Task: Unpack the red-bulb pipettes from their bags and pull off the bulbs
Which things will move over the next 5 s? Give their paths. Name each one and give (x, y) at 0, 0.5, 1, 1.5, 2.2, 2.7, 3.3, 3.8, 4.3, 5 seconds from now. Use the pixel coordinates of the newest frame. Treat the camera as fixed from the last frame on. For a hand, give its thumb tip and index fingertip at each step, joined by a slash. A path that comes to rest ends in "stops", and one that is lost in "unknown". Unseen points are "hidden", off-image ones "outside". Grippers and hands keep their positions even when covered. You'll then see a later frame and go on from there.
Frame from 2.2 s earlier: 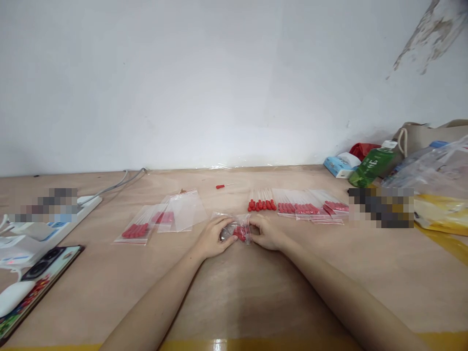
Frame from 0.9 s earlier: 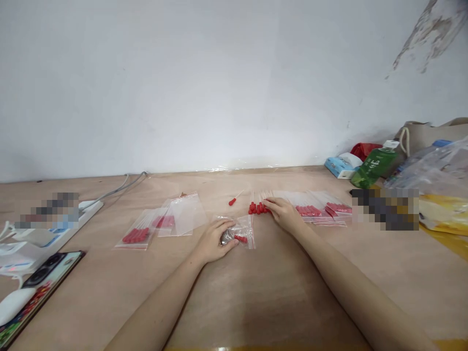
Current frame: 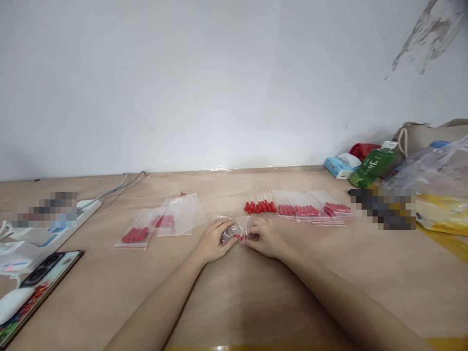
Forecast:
clear zip bag: (234, 230) (236, 231) (236, 232) (235, 234) (209, 206) (183, 215) stops
clear zip bag: (139, 229) (139, 229) (139, 229) (139, 229) (139, 229) (163, 221) (196, 210) (234, 223) (235, 225) (234, 227)
red-bulb pipette: (238, 237) (273, 196) (273, 200) (273, 205) (273, 205) (273, 205) hidden hidden hidden hidden
left hand: (236, 238)/(237, 223) (236, 240)/(237, 223) (236, 242)/(237, 224) (232, 231)/(232, 222) (203, 211)/(199, 208) unknown
right hand: (242, 243)/(245, 240) (279, 195)/(279, 193) (255, 206)/(256, 205) (255, 251)/(248, 237) (258, 247)/(253, 235) (258, 247)/(253, 236) (256, 245)/(250, 223) (247, 234)/(240, 233) (252, 235)/(249, 235) (248, 232)/(243, 235)

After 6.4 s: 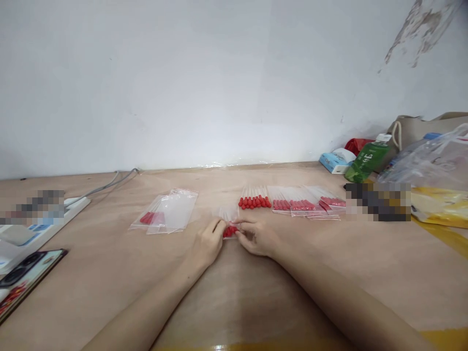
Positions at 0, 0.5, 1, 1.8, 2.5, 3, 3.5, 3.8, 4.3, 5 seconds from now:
clear zip bag: (227, 223) (225, 234) (221, 234) (226, 233) (225, 234) (225, 236) (225, 236) (225, 236) (222, 234) (225, 239)
bunch of red-bulb pipettes: hidden (230, 232) (229, 231) (235, 223) (266, 182) (232, 199) (236, 202) stops
left hand: (224, 227)/(228, 229) (224, 236)/(229, 222) (224, 245)/(226, 222) (224, 244)/(226, 223) (223, 244)/(226, 223) (214, 215)/(217, 209) (232, 201)/(233, 193) (230, 200)/(230, 194) (223, 245)/(230, 229) (227, 248)/(232, 228)
right hand: (240, 235)/(240, 240) (247, 227)/(236, 226) (236, 234)/(233, 231) (241, 227)/(243, 218) (276, 178)/(276, 172) (232, 204)/(226, 204) (254, 217)/(247, 216) (254, 225)/(251, 227) (241, 237)/(236, 236) (240, 245)/(237, 240)

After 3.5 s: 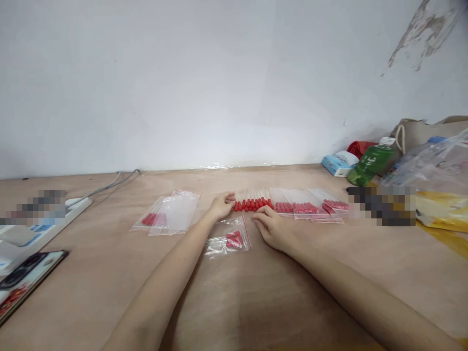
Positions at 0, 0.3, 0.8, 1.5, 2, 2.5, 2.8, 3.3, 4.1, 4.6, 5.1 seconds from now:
clear zip bag: (227, 239) (227, 239) (224, 237) (227, 242) (231, 240) (231, 243) (238, 242) (231, 249) (231, 249) (228, 251) (182, 215)
bunch of red-bulb pipettes: (231, 241) (231, 241) (231, 241) (235, 241) (255, 231) (276, 201) (254, 189) (235, 204) stops
left hand: (234, 203)/(235, 195) (232, 202)/(232, 196) (226, 248)/(232, 232) (229, 251)/(235, 231) (230, 251)/(236, 233) (229, 258)/(237, 236) (242, 264)/(254, 250) (231, 189)/(237, 191) (235, 222)/(238, 211) (226, 234)/(222, 232) (163, 205)/(152, 203)
right hand: (257, 219)/(249, 219) (256, 228)/(254, 229) (244, 240)/(238, 238) (243, 248)/(240, 243) (261, 231)/(258, 226) (286, 197)/(283, 192) (255, 189)/(250, 185) (235, 209)/(232, 203) (258, 238)/(248, 228) (252, 252)/(243, 235) (253, 251)/(246, 236)

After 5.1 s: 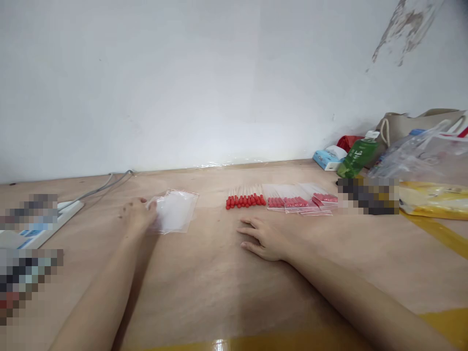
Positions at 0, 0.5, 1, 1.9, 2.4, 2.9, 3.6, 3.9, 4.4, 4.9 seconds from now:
clear zip bag: (151, 210) (123, 194) (242, 251) (246, 239) (246, 249) (243, 245) (244, 241) (244, 235) stops
left hand: (157, 205)/(145, 205) (126, 195)/(121, 196) (247, 231)/(243, 229) (238, 240)/(236, 233) (237, 244)/(238, 237) unknown
right hand: (245, 246)/(238, 232) (245, 245)/(239, 232) (247, 262)/(239, 221) (246, 236)/(238, 222) (235, 236)/(231, 241) (237, 232)/(233, 238) (253, 248)/(255, 238) (254, 240)/(255, 235) stops

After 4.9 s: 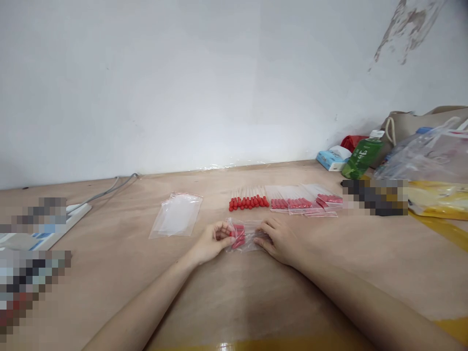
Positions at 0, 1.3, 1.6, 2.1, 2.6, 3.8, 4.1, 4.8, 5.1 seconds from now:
bunch of red-bulb pipettes: (237, 235) (225, 205) stops
bunch of red-bulb pipettes: hidden (240, 233) (240, 233) (240, 233) (233, 235) (190, 193) (221, 201) (218, 200) (219, 205)
left hand: (239, 240)/(234, 234) (217, 214)/(220, 205) (224, 234)/(226, 233) (235, 247)/(237, 226) (229, 243)/(233, 235) (191, 198)/(190, 194) (223, 202)/(228, 198) (216, 200)/(217, 197) (219, 205)/(217, 206)

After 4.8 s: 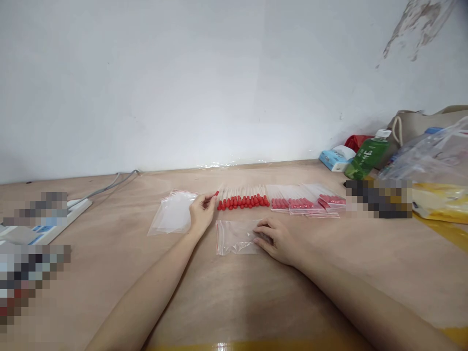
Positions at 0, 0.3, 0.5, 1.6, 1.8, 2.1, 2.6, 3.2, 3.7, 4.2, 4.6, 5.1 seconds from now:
clear zip bag: (238, 238) (239, 238) (239, 239) (214, 219) (175, 207) (175, 213) stops
clear zip bag: (298, 200) (298, 200) (298, 200) (298, 200) (298, 200) (299, 201) (278, 255) (265, 244) (265, 248) (251, 241) stops
left hand: (216, 198)/(216, 196) (218, 203)/(216, 205) (215, 202)/(214, 204) (202, 220)/(198, 226) (171, 209)/(166, 208) (164, 213)/(155, 203) (248, 247)/(246, 246) (243, 233)/(240, 240) (238, 231)/(233, 231) (224, 234)/(230, 235) (232, 236)/(236, 236) (238, 244)/(243, 241)
right hand: (257, 240)/(252, 233) (257, 240)/(252, 233) (257, 240)/(252, 233) (296, 217)/(289, 201) (302, 213)/(294, 201) (304, 207)/(302, 210) (255, 240)/(264, 250) (245, 231)/(249, 239) (250, 223)/(257, 229) (268, 239)/(270, 234) stops

